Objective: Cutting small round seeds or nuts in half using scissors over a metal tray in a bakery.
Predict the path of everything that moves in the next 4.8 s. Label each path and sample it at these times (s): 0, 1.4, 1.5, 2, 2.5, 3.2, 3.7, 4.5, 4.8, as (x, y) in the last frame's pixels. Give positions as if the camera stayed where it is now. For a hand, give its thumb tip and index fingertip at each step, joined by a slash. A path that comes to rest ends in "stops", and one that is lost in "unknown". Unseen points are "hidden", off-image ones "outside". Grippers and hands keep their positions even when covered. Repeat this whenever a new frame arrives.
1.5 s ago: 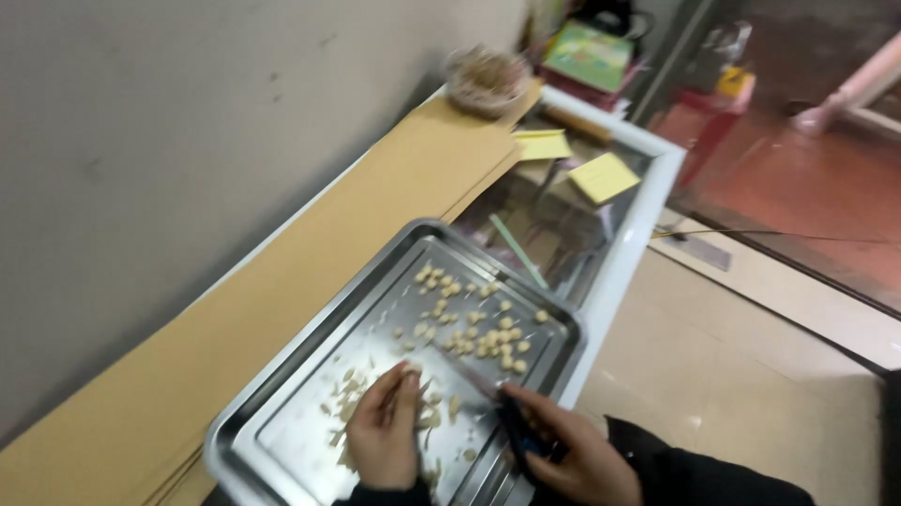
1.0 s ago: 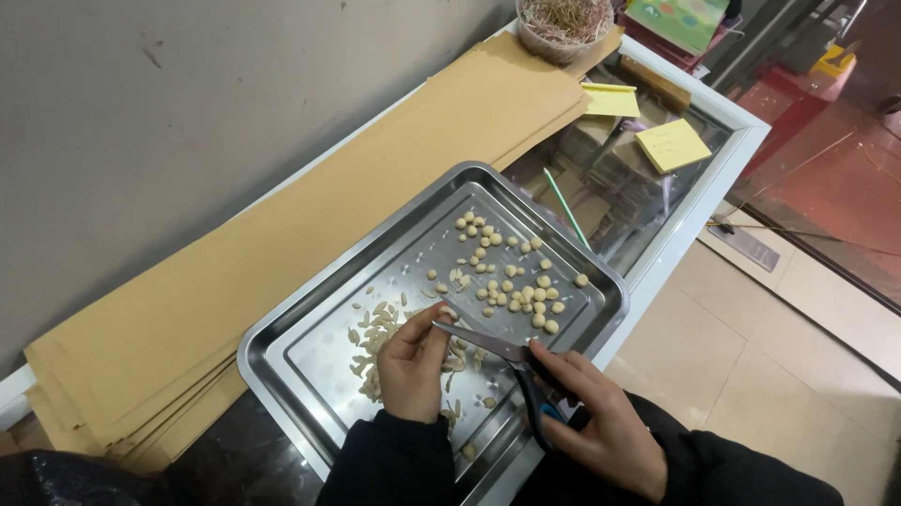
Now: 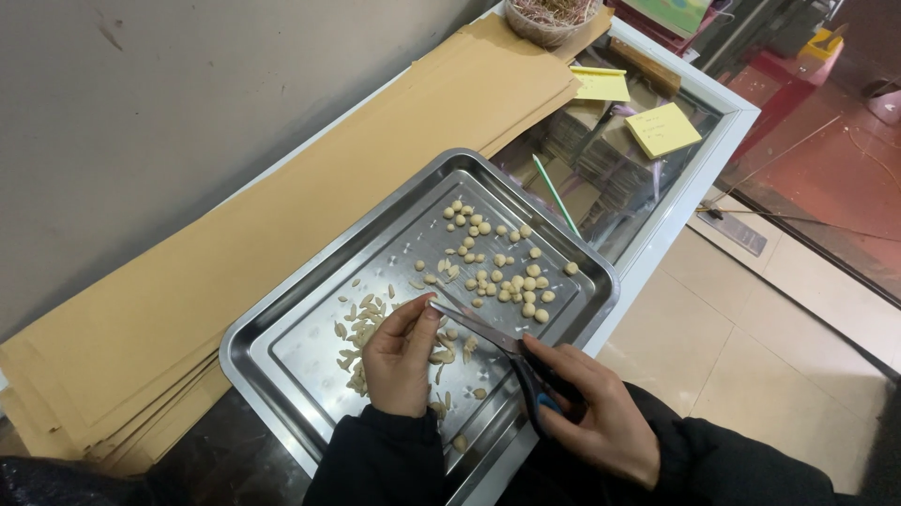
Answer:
black and blue scissors: (515, 349) (513, 347) (514, 346) (513, 347) (513, 349) (559, 328) (573, 316) (532, 345) (536, 341)
round whitish seed slice: hidden hidden hidden hidden hidden hidden (466, 351) (448, 305) (445, 301)
left hand: (434, 314)/(429, 297) (436, 316)/(426, 298) (434, 315)/(426, 298) (433, 315)/(425, 298) (435, 319)/(429, 296) (449, 325)/(453, 314) (483, 343)/(476, 340) (449, 319)/(440, 303) (448, 316)/(439, 301)
right hand: (535, 400)/(520, 335) (538, 396)/(521, 336) (537, 396)/(519, 334) (537, 396)/(520, 334) (532, 403)/(521, 335) (557, 381)/(562, 312) (577, 370)/(574, 306) (562, 393)/(542, 335) (558, 386)/(543, 330)

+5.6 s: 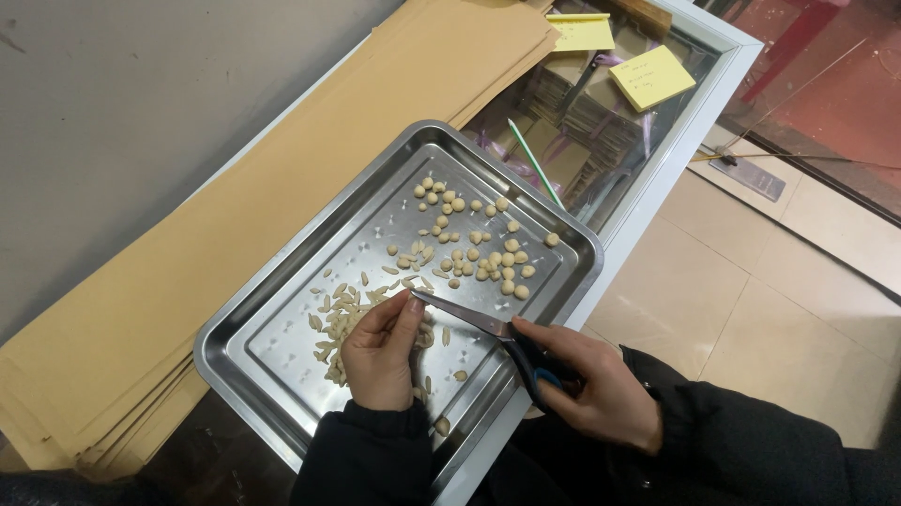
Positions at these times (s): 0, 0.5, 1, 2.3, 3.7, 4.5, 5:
black and blue scissors: (505, 332) (506, 330) (507, 329) (511, 326) (515, 321) (510, 314) (505, 321)
left hand: (418, 309)/(407, 293) (419, 306)/(411, 289) (418, 307)/(411, 284) (421, 306)/(409, 283) (412, 299)/(401, 282) (424, 305)/(422, 298) (410, 297)/(390, 273)
right hand: (534, 379)/(515, 321) (536, 378)/(512, 321) (534, 382)/(516, 314) (544, 371)/(519, 314) (545, 364)/(519, 307) (530, 368)/(520, 305) (531, 377)/(516, 311)

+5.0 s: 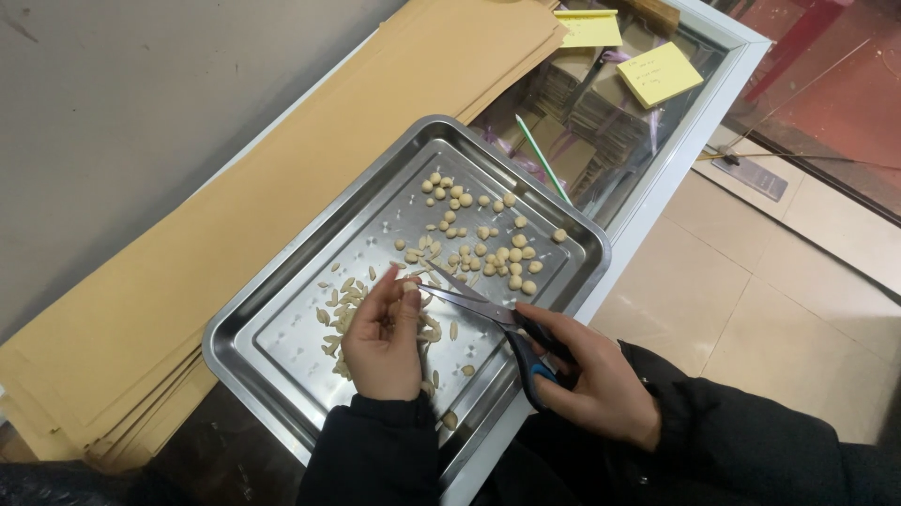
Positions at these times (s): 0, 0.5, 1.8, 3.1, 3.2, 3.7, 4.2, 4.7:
left hand: (413, 293)/(393, 268) (395, 293)/(405, 289) (420, 299)/(407, 286) (421, 301)/(409, 281) (421, 300)/(409, 281) (419, 301)/(410, 279) (418, 300)/(411, 283) (422, 299)/(405, 277)

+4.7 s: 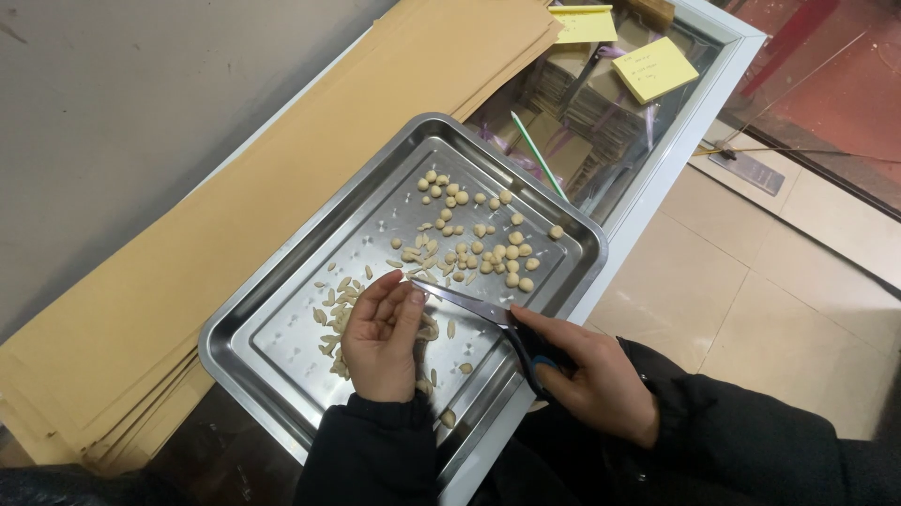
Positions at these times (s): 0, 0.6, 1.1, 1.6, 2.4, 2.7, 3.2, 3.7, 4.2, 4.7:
left hand: (419, 298)/(401, 276) (415, 298)/(398, 277) (385, 312)/(394, 285) (403, 311)/(397, 306) (411, 300)/(407, 283) (405, 298)/(381, 285) (406, 301)/(380, 285) (404, 300)/(375, 284) stops
right hand: (541, 364)/(513, 308) (535, 367)/(512, 311) (531, 366)/(512, 306) (530, 364)/(513, 306) (527, 372)/(507, 310) (527, 362)/(501, 308) (522, 370)/(503, 308) (523, 366)/(504, 308) stops

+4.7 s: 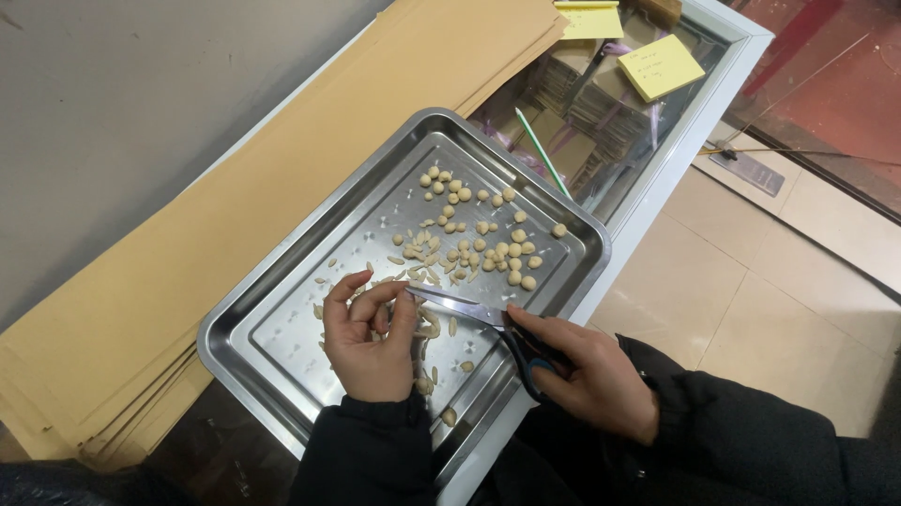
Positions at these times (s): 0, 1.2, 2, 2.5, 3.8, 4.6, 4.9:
black and blue scissors: (501, 320) (519, 331) (549, 277) (548, 241) (481, 311) (479, 313) (484, 303)
left hand: (407, 297)/(373, 280) (396, 295)/(397, 283) (413, 241)/(401, 240) (401, 251)/(400, 247) (391, 333)/(405, 335) (387, 337)/(390, 320) (378, 337)/(387, 322)
right hand: (534, 366)/(508, 308) (550, 385)/(523, 320) (592, 313)/(546, 266) (588, 279)/(540, 230) (525, 335)/(487, 297) (525, 341)/(483, 295) (525, 329)/(487, 286)

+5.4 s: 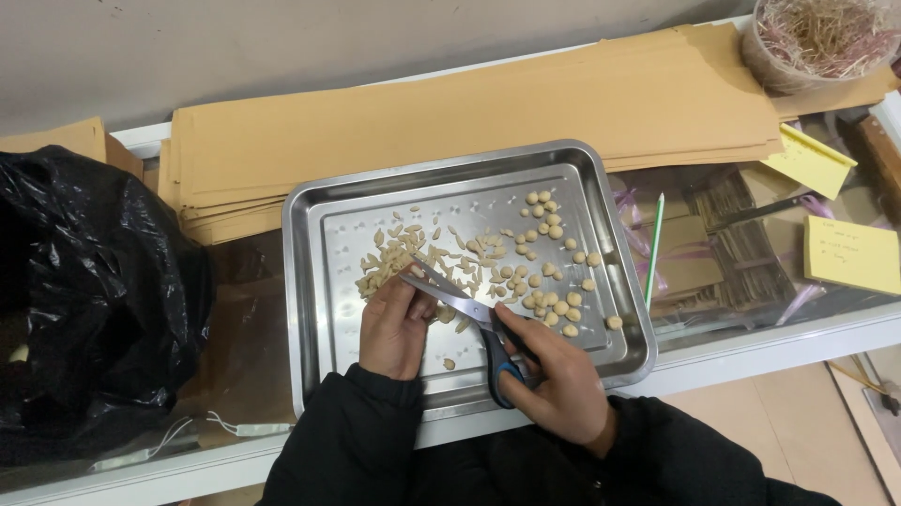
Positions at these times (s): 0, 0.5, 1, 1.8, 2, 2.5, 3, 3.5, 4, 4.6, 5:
black and blue scissors: (487, 318) (496, 314) (488, 314) (518, 307) (538, 296) (527, 290) (500, 308) stops
small pale seed piece: (415, 271) (411, 269) (412, 268) (445, 249) hidden hidden hidden hidden hidden hidden hidden
left hand: (407, 275)/(425, 278) (402, 276)/(414, 280) (404, 276)/(419, 291) (448, 261)/(446, 247) (464, 244)/(477, 233) (440, 250)/(442, 245) (411, 278)/(396, 236) (397, 276)/(389, 235) (407, 268)/(400, 248) (407, 276)/(404, 259) (407, 276)/(403, 260)
right hand: (502, 370)/(501, 306) (510, 363)/(507, 302) (505, 364)/(502, 303) (530, 358)/(531, 299) (540, 347)/(549, 289) (535, 342)/(538, 283) (515, 355)/(512, 298) (511, 355)/(507, 304) (494, 366)/(504, 298) (504, 354)/(501, 297) (503, 361)/(503, 298)

